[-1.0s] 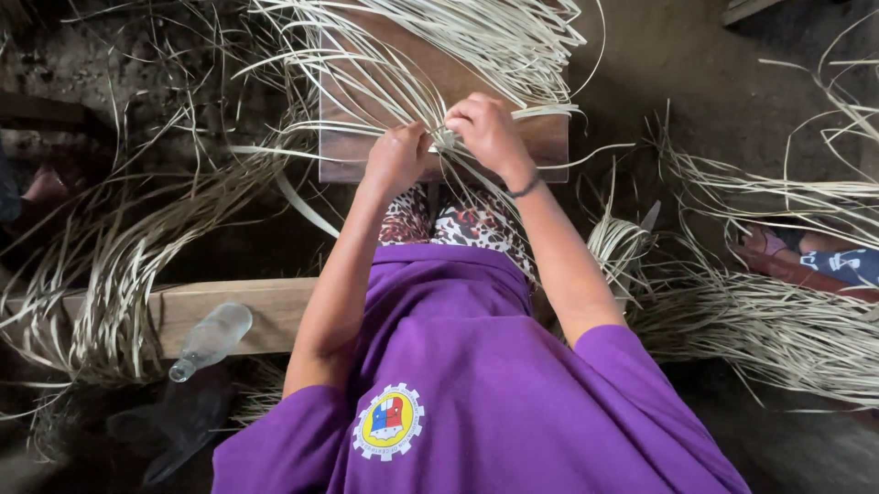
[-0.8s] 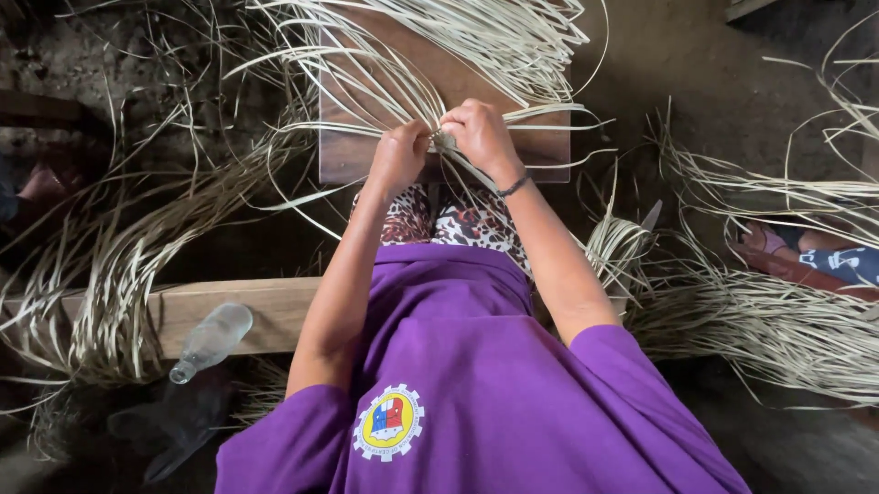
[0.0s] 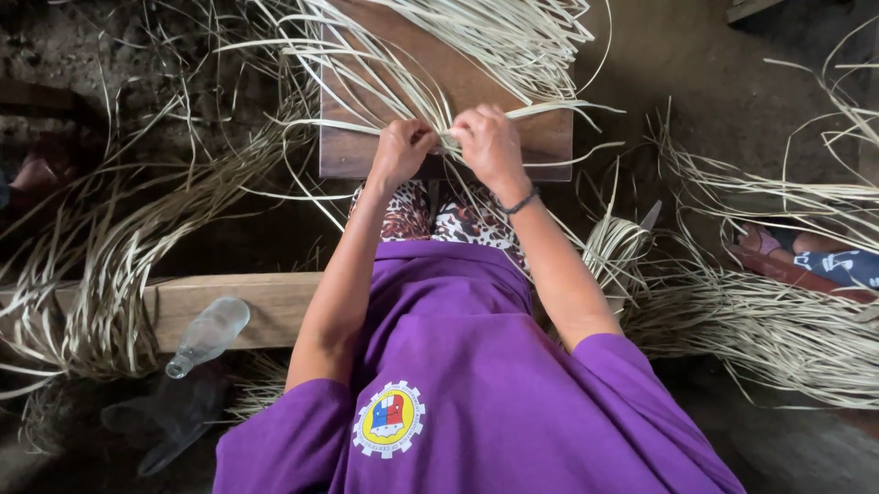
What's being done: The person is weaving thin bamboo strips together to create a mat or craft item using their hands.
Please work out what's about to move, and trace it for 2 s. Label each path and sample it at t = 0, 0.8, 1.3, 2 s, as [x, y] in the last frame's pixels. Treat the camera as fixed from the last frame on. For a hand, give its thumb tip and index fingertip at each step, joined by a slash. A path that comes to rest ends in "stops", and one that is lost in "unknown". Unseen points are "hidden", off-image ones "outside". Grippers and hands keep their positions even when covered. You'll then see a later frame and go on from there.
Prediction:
right hand: [451, 132]/[456, 129] [443, 134]/[436, 132] [464, 53]/[459, 60] [440, 136]/[441, 130]

